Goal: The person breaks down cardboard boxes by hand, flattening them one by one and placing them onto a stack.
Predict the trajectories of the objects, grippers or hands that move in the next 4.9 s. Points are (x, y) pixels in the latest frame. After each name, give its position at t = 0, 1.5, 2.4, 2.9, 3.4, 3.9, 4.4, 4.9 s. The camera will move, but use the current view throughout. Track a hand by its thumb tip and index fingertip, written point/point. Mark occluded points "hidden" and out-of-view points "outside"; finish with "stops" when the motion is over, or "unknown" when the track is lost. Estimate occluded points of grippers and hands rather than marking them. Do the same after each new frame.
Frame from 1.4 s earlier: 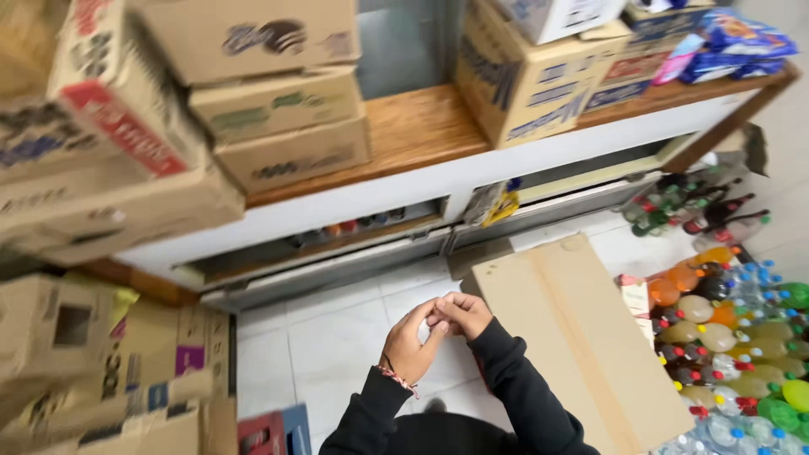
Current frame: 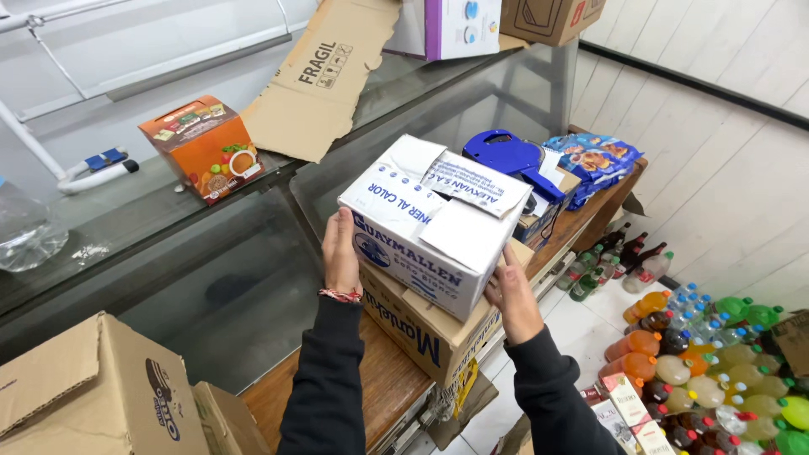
white Guaymallen cardboard box: (434, 221) outside outside outside outside outside outside outside
left hand: (345, 209)/(360, 206) outside outside outside outside outside outside outside
right hand: (512, 264)/(504, 240) outside outside outside outside outside outside outside

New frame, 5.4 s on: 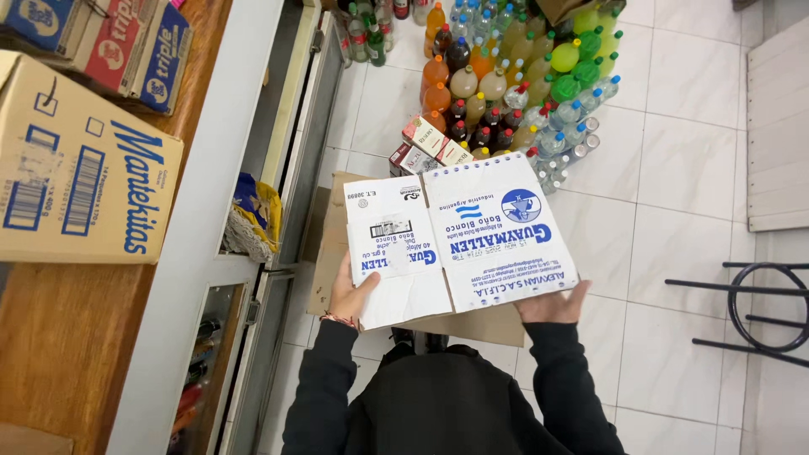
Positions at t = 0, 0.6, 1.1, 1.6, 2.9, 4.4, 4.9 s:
white Guaymallen cardboard box: (458, 240) (405, 285) outside outside outside hidden hidden
left hand: (380, 274)/(349, 247) (323, 367)/(327, 364) outside outside outside outside outside
right hand: (590, 277)/(541, 248) (479, 270)/(476, 256) (370, 419)/(358, 412) outside outside outside outside

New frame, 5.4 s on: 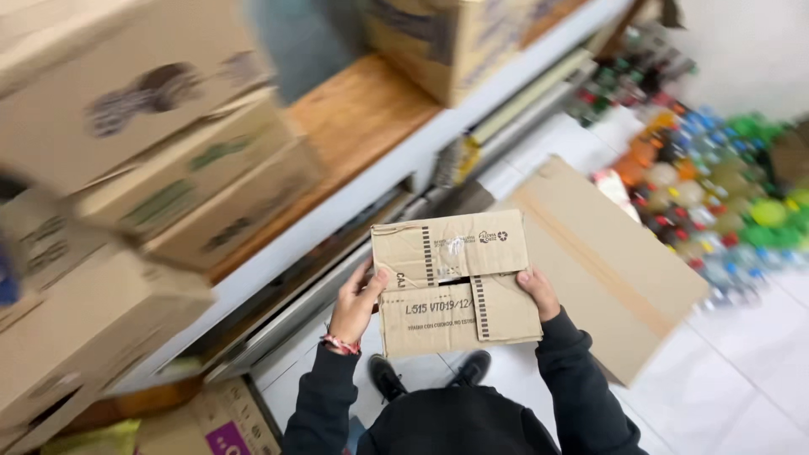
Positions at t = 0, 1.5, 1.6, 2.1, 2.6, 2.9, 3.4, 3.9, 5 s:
brown box with red Triple label: (455, 282) (584, 280) (582, 278) (586, 289) (600, 266) (608, 258) (596, 263) (616, 283) (568, 260)
left hand: (382, 270)/(374, 257) (609, 273)/(575, 215) (597, 266)/(572, 216) (579, 248)/(550, 238) (587, 216)/(577, 217) (639, 255)/(591, 202) (606, 243)/(579, 204) (601, 270)/(610, 272) (514, 250)/(488, 221)
right hand: (514, 274)/(504, 252) (588, 304)/(621, 318) (589, 307)/(617, 316) (678, 310)/(637, 318) (670, 299)/(664, 297) (606, 274)/(671, 289) (629, 292)/(656, 292) (643, 284)/(611, 281) (709, 266)/(654, 267)

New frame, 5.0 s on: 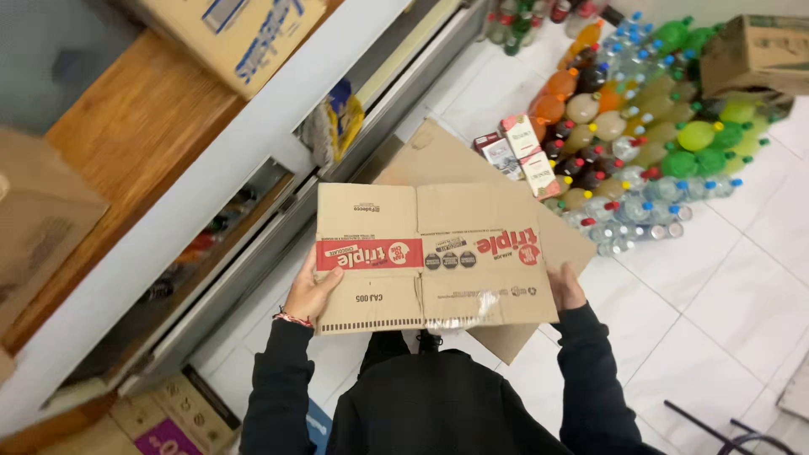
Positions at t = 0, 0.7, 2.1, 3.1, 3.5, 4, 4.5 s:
brown box with red Triple label: (432, 257) outside outside hidden hidden hidden outside
left hand: (348, 270)/(325, 234) outside outside outside outside outside outside
right hand: (567, 255)/(520, 254) (305, 364)/(301, 356) outside/(188, 451) outside outside outside outside

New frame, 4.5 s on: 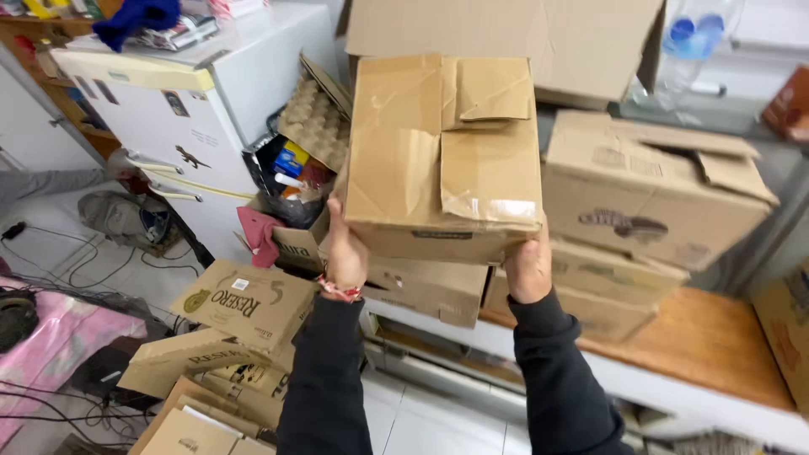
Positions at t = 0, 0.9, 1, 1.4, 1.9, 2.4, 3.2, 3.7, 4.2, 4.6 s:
brown ZURU cardboard box: (442, 158) outside outside outside outside outside outside outside outside outside
left hand: (335, 197)/(350, 166) (561, 441)/(571, 419) outside outside outside outside outside outside outside outside
right hand: (541, 242)/(529, 190) outside outside outside outside outside outside outside outside outside

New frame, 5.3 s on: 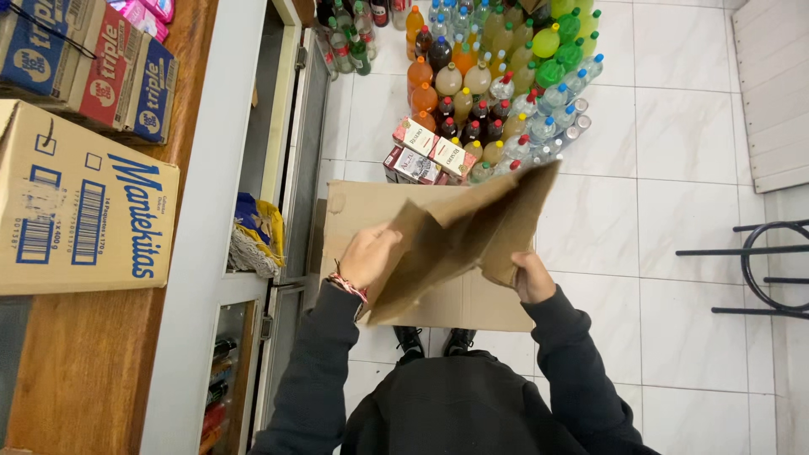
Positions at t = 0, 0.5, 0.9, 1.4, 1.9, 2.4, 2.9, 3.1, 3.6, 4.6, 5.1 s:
brown ZURU cardboard box: (458, 243) (477, 253) (472, 258) (432, 269) (360, 372) outside outside outside outside outside outside
left hand: (402, 237)/(414, 229) (468, 311)/(470, 277) (388, 290)/(400, 298) (361, 313)/(352, 296) outside/(341, 450) outside outside outside outside outside outside
right hand: (508, 257)/(510, 230) (491, 271)/(488, 254) (501, 287)/(495, 255) (608, 223)/(526, 221) (429, 283)/(413, 263) outside outside outside outside outside outside

